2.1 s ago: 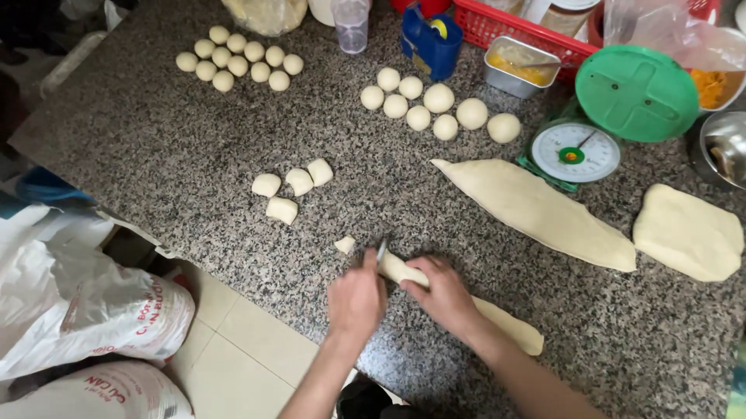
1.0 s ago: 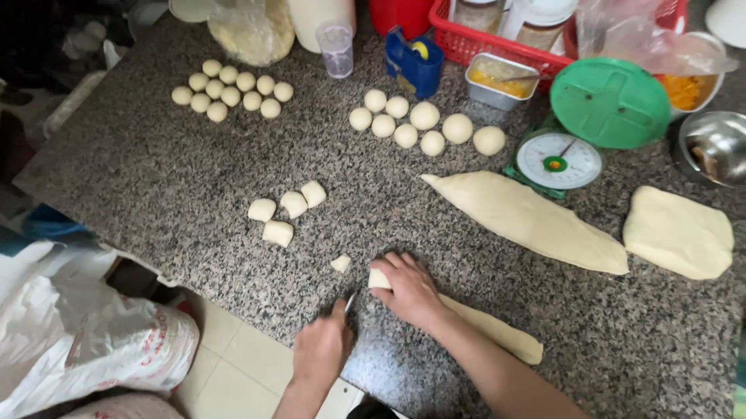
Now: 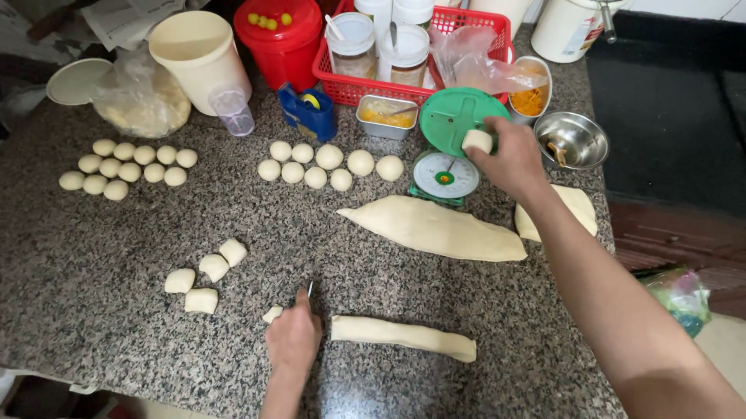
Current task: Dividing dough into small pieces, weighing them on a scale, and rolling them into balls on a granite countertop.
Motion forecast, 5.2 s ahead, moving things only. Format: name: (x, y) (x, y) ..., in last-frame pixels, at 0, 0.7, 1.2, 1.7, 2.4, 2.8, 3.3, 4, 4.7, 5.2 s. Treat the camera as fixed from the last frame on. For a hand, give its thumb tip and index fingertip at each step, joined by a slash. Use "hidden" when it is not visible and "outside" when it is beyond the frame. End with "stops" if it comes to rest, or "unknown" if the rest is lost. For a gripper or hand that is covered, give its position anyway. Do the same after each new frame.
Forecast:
small dough scraper: (310, 289) (295, 318) (269, 290) (272, 288) (292, 350) (340, 313) (358, 313) (333, 352) (324, 308) (322, 305)
narrow dough strip: (404, 335) (404, 335) (404, 335) (404, 335) (404, 335) (401, 335) (423, 327) (415, 333) stops
small dough chunk: (477, 142) (451, 147) (311, 301) (315, 314) (257, 232) stops
small dough chunk: hidden hidden hidden hidden hidden hidden (339, 315) (345, 315) (472, 140) (471, 142)
left hand: (304, 318)/(298, 298) (298, 341)/(288, 325) (282, 308)/(271, 305) (286, 303)/(274, 297) (293, 377)/(272, 354) (337, 337)/(330, 317) (351, 340)/(343, 321) (323, 372)/(318, 357) (314, 335)/(310, 316) (312, 335)/(309, 313)
right hand: (473, 153)/(489, 124) (444, 156)/(455, 129) (307, 314)/(301, 298) (304, 330)/(303, 308) (295, 237)/(295, 199) (371, 340)/(361, 309) (370, 328)/(363, 317) (350, 333)/(342, 292) (467, 153)/(481, 116) (478, 143)/(496, 118)

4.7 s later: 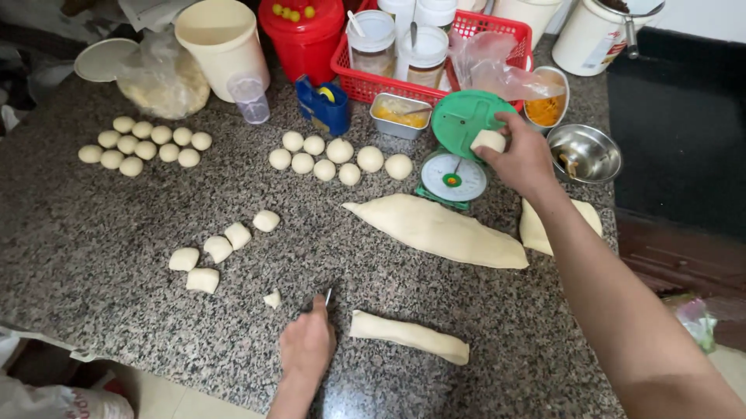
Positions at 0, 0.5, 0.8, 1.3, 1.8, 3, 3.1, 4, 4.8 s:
small dough scraper: (328, 297) (325, 293) (329, 297) (285, 284) (291, 274) (341, 323) (360, 308) (392, 282) (350, 291)
narrow dough strip: (410, 335) (410, 335) (410, 335) (410, 335) (410, 335) (403, 328) (392, 325) (452, 332) (429, 328)
small dough chunk: (488, 142) (487, 144) (488, 140) (362, 243) (300, 299) (251, 264) stops
small dough chunk: hidden hidden hidden hidden hidden hidden hidden (362, 299) (453, 186)
left hand: (315, 321)/(313, 303) (313, 322)/(312, 300) (313, 319)/(318, 307) (277, 304)/(279, 298) (290, 299)/(286, 278) (344, 347)/(327, 327) (365, 337)/(350, 316) (385, 303)/(382, 292) (336, 314)/(334, 301)
right hand: (482, 155)/(499, 119) (494, 146)/(514, 122) (485, 139)/(505, 124) (366, 244)/(362, 238) (298, 311)/(295, 288) (382, 325)/(378, 301) (386, 336)/(379, 305) (390, 329)/(388, 305) (446, 201)/(459, 162)

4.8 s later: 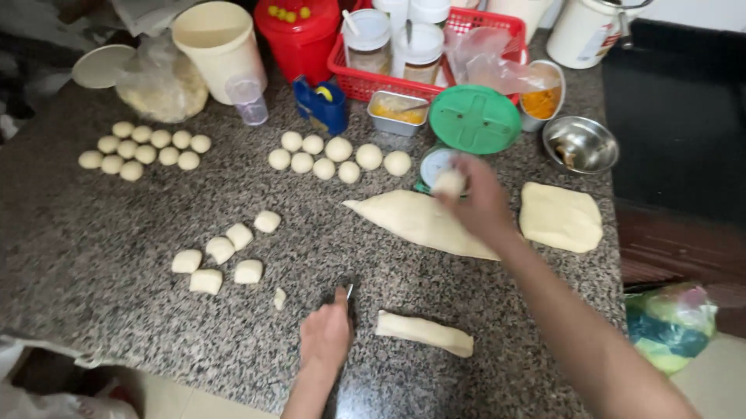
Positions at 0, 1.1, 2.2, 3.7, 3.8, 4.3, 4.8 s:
small dough scraper: (350, 290) (325, 311) (279, 265) (296, 321) (302, 321) (338, 280) (362, 289)
narrow dough strip: (425, 332) (425, 332) (425, 332) (399, 315) (379, 305) (366, 295) (374, 302)
small dough chunk: (449, 183) (485, 131) (313, 294) (285, 240) stops
left hand: (336, 313)/(335, 300) (323, 336)/(317, 311) (291, 277)/(277, 270) (293, 350)/(285, 328) (296, 342)/(293, 326) (337, 303)/(333, 288) (357, 315)/(346, 291)
right hand: (442, 198)/(454, 159) (478, 141)/(495, 120) (311, 302)/(297, 279) (393, 322)/(392, 303) (377, 313)/(379, 289) (371, 309)/(370, 288) (375, 308)/(365, 294)

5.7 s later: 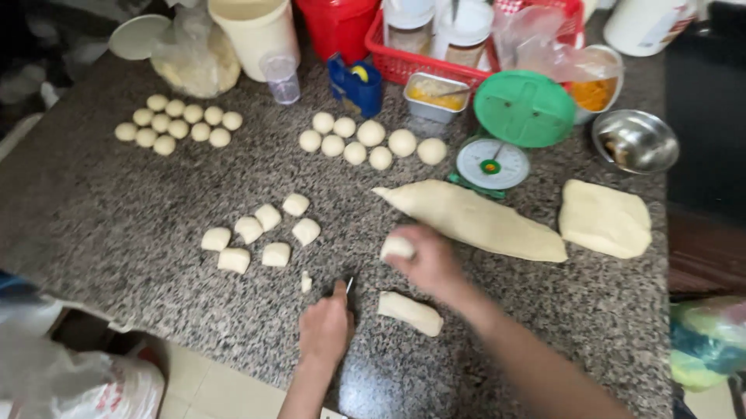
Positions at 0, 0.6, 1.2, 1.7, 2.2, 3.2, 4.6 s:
small dough scraper: (349, 286) (361, 272) (360, 274) (340, 296) (337, 305) (411, 294) (376, 281)
narrow dough strip: (410, 312) (410, 312) (410, 312) (410, 312) (410, 312) (423, 306) (426, 316)
small dough chunk: (397, 247) (534, 130) (529, 130) (430, 95) (259, 185) stops
small dough chunk: hidden hidden hidden hidden hidden (394, 289) (538, 131)
left hand: (339, 312)/(336, 292) (346, 295)/(349, 277) (345, 295)/(348, 279) (334, 322)/(329, 303) (327, 332)/(328, 314) (405, 317)/(397, 297) (361, 306)/(363, 288)
right hand: (392, 261)/(394, 234) (533, 138)/(550, 109) (528, 124)/(554, 104) (420, 107)/(439, 60) (318, 220)/(316, 184) (414, 313)/(412, 300) (532, 143)/(554, 109)

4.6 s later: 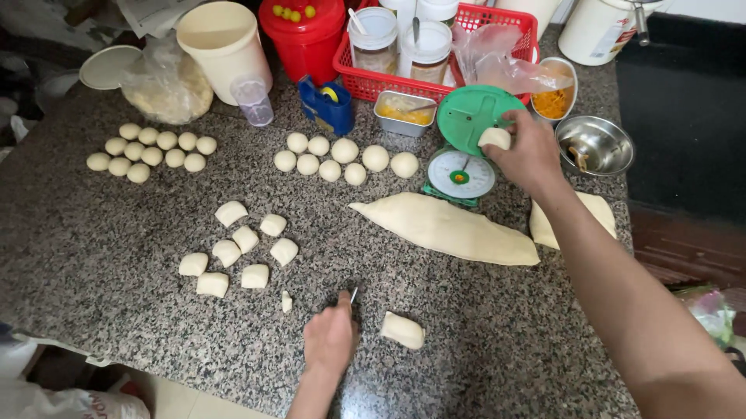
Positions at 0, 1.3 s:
small dough scraper: (353, 296) (279, 287)
small dough chunk: (494, 140) (349, 261)
left hand: (340, 322)/(341, 304) (285, 300)/(272, 289)
right hand: (490, 152)/(507, 119) (347, 262)/(345, 251)

